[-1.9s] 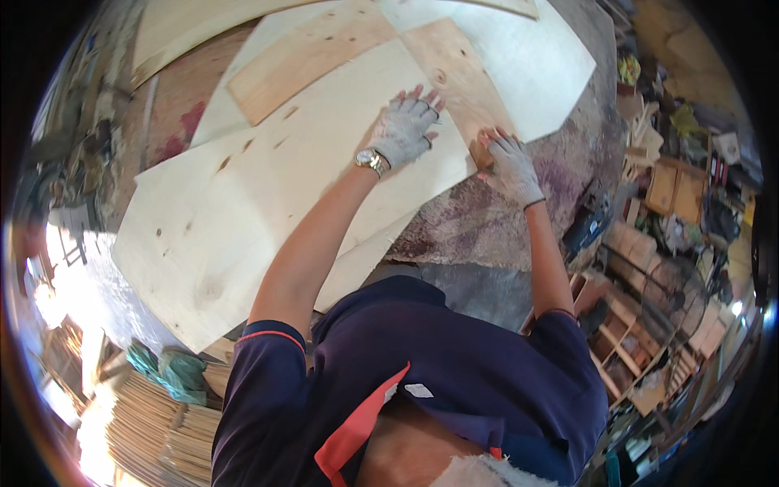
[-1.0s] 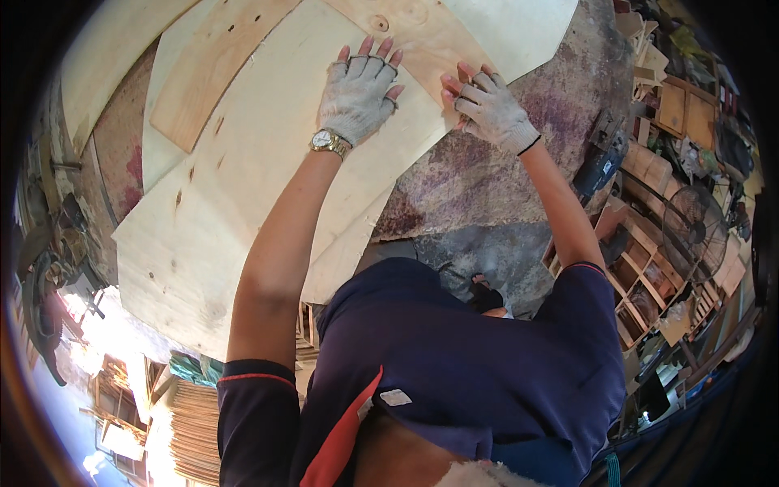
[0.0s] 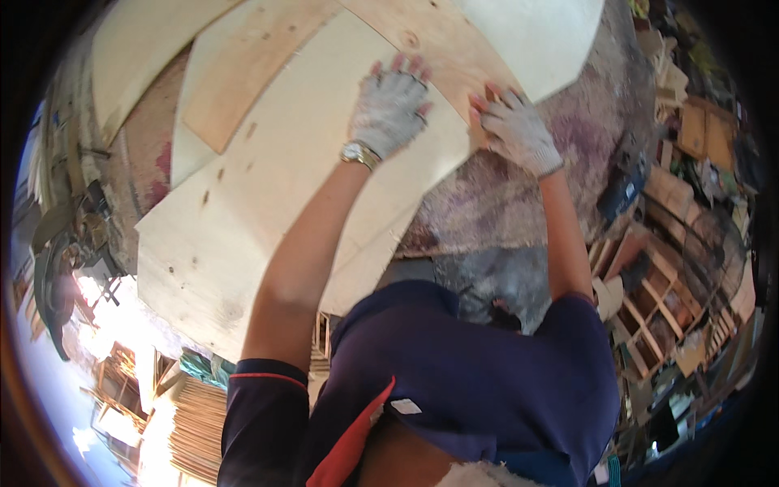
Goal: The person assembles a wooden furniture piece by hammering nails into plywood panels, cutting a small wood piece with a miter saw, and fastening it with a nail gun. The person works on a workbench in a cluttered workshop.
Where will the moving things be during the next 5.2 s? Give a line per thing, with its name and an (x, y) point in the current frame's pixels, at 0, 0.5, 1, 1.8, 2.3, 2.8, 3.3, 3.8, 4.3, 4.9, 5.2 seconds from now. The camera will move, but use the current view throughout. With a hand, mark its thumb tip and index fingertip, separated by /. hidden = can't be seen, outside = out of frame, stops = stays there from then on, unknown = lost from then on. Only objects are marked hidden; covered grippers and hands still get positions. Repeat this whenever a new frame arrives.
small plywood board with one large knot: (446, 55) (445, 47) (448, 52) (494, 41) (293, 228) (315, 379) (289, 382) (239, 376) (179, 371) (144, 375) hidden
small plywood board with dark spots: (253, 61) (253, 61) (253, 61) (221, 69) (233, 351) (289, 395) (265, 389) (261, 394) (205, 393) (146, 372) (125, 353)
left hand: (424, 104)/(425, 69) (430, 107)/(428, 71) (376, 84)/(348, 49) (205, 106)/(186, 116) (242, 353)/(251, 344) (310, 402)/(318, 386) (296, 401)/(302, 388) (270, 402)/(273, 394) (214, 395)/(216, 384) (156, 369)/(157, 360) (143, 350)/(136, 340)
right hand: (490, 141)/(478, 114) (493, 145)/(484, 121) (507, 98)/(533, 81) (569, 87)/(563, 95) (375, 244)/(377, 229) (271, 375)/(269, 368) (249, 380)/(243, 372) (205, 368)/(208, 361) (182, 370)/(185, 365) (163, 386)/(162, 375) (144, 360)/(134, 348)

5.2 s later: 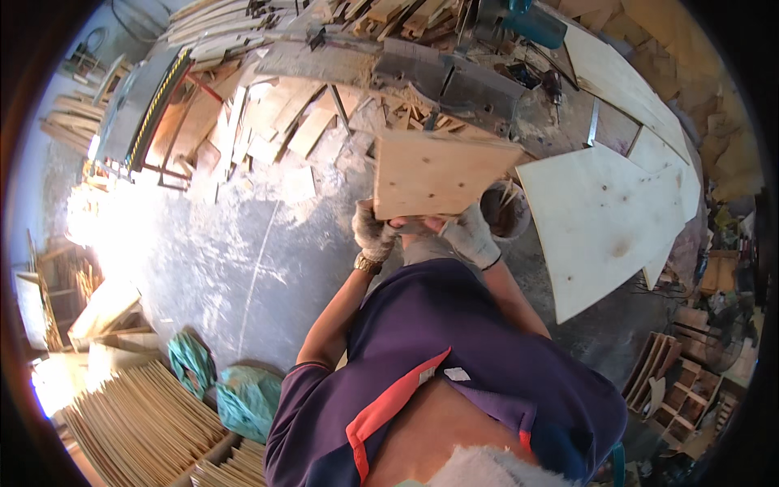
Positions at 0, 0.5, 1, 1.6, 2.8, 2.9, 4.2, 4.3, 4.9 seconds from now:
small plywood board with dark spots: (438, 174) (399, 71) (405, 51) (428, 110) (425, 96) (425, 95) (426, 93) (425, 91) (417, 94)
left hand: (406, 220)/(378, 200) (383, 91)/(378, 77) (387, 70)/(384, 55) (387, 78)/(383, 63) (366, 105)/(374, 91) (366, 104)/(375, 91) (372, 97)/(372, 91) (370, 98)/(372, 89) (426, 110)/(444, 91)
right hand: (424, 226)/(430, 194) (411, 92)/(415, 85) (408, 70)/(416, 65) (420, 130)/(419, 132) (470, 140)/(482, 122) (473, 141)/(483, 124) (482, 143)/(486, 128) (477, 138)/(482, 123) (463, 136)/(470, 125)

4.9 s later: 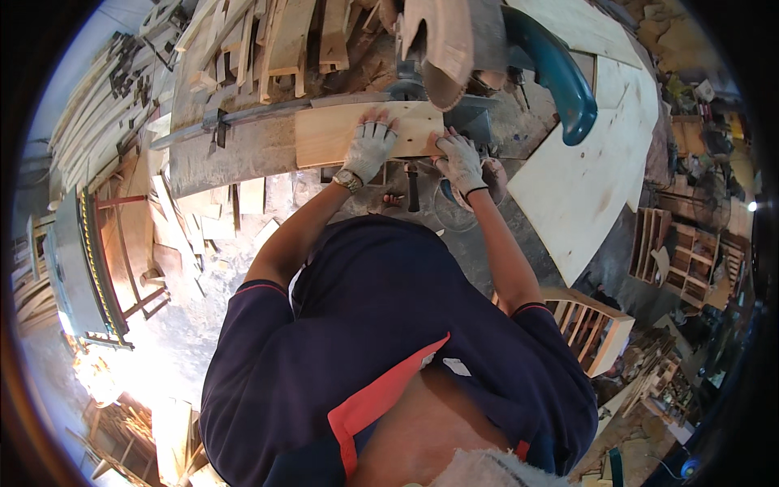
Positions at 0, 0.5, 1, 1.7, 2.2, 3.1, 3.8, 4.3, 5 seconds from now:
small plywood board with dark spots: (365, 130) (336, 135) (333, 135) (340, 125) stops
miter saw with teal handle: (477, 46) (477, 46) (477, 46) (485, 50) (457, 88) (465, 92) (461, 97) (462, 99) (463, 104)
left hand: (383, 145)/(396, 118) (339, 153)/(355, 120) (361, 145)/(369, 119) (375, 132)/(380, 110) stops
right hand: (435, 159)/(437, 143) (400, 156)/(397, 136) (408, 152)/(411, 129) (535, 48)/(537, 39) (483, 158)/(504, 139) (481, 156)/(513, 135) (487, 159)/(502, 146) (482, 166)/(502, 150) (480, 168)/(498, 155)

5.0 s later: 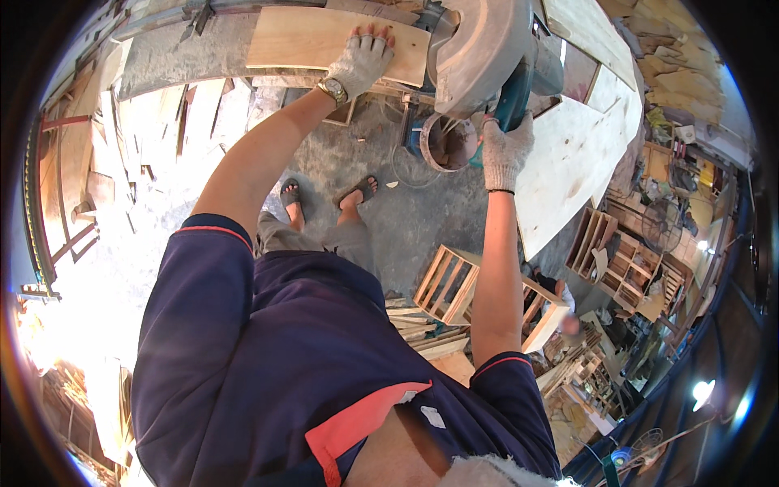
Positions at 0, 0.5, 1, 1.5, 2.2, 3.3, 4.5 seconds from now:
small plywood board with dark spots: (335, 40) (335, 43) (334, 47) (332, 51) (331, 56) (331, 44) hidden
miter saw with teal handle: (484, 55) (486, 60) (489, 65) (489, 66) (487, 65) (469, 58) (565, 11)
left hand: (373, 60)/(388, 36) (376, 61)/(390, 38) (382, 63)/(392, 37) (382, 63)/(389, 38) (383, 63)/(390, 37) (369, 63)/(386, 34) (363, 203)/(374, 191)
right hand: (488, 119)/(505, 113) (487, 122)/(503, 115) (486, 130)/(500, 120) (484, 132)/(506, 119) (470, 132)/(489, 122) (464, 127)/(480, 120) (467, 237)/(453, 233)

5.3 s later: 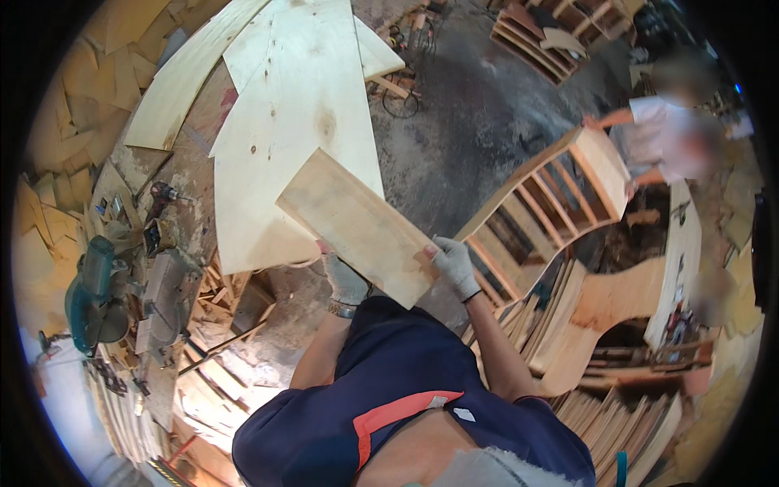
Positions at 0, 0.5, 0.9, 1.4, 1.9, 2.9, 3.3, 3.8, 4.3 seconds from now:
small plywood board with one large knot: (359, 228) (342, 181) (348, 171) (388, 40) outside stops
small plywood board with dark spots: hidden (346, 211) (314, 204) (337, 135) (355, 37) outside (313, 13) (309, 20) (307, 19)
left hand: (316, 241)/(343, 222) (305, 182)/(322, 172) (287, 204)/(295, 198) (319, 132)/(318, 140) (326, 41)/(332, 45) (351, 17)/(342, 34) (354, 21)/(329, 23) (349, 28)/(328, 28) (347, 28)/(328, 29)
right hand: (423, 245)/(425, 252) (405, 178)/(413, 185) (400, 128)/(403, 140) (433, 23)/(431, 29) (393, 13)/(389, 21) (343, 4)/(332, 0) (355, 11)/(327, 8) (347, 16)/(322, 15) (345, 16)/(320, 15)

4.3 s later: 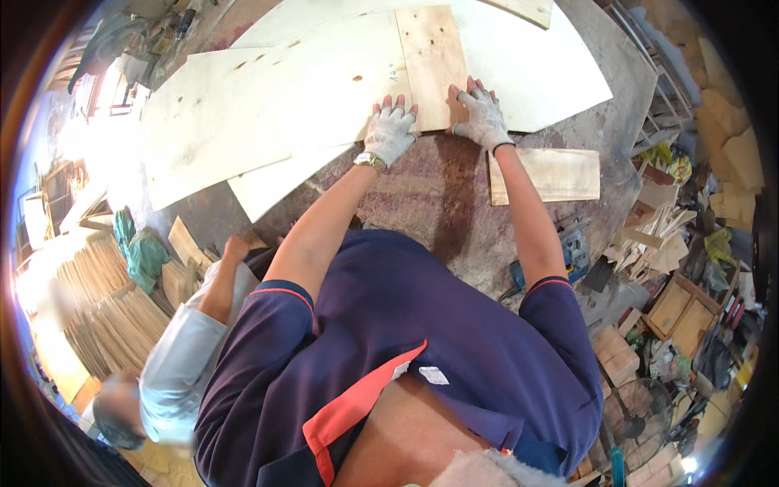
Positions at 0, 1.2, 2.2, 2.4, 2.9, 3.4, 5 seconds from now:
teal nail gun: hidden hidden hidden (191, 164) (191, 164) (214, 120) (172, 261)
thin air hose: hidden hidden hidden hidden (232, 113) (232, 113) (245, 242)
left hand: (416, 135)/(413, 105) (418, 137)/(412, 96) (237, 226)/(240, 227) (250, 213)/(254, 212) (248, 171)/(252, 166) (247, 85)/(248, 81) (176, 258)/(182, 262)
right hand: (453, 131)/(454, 87) (455, 109)/(475, 74) (239, 65)/(248, 51) (233, 61)/(245, 41) (241, 54)/(243, 35) (243, 58)/(251, 33) (202, 256)/(201, 247)

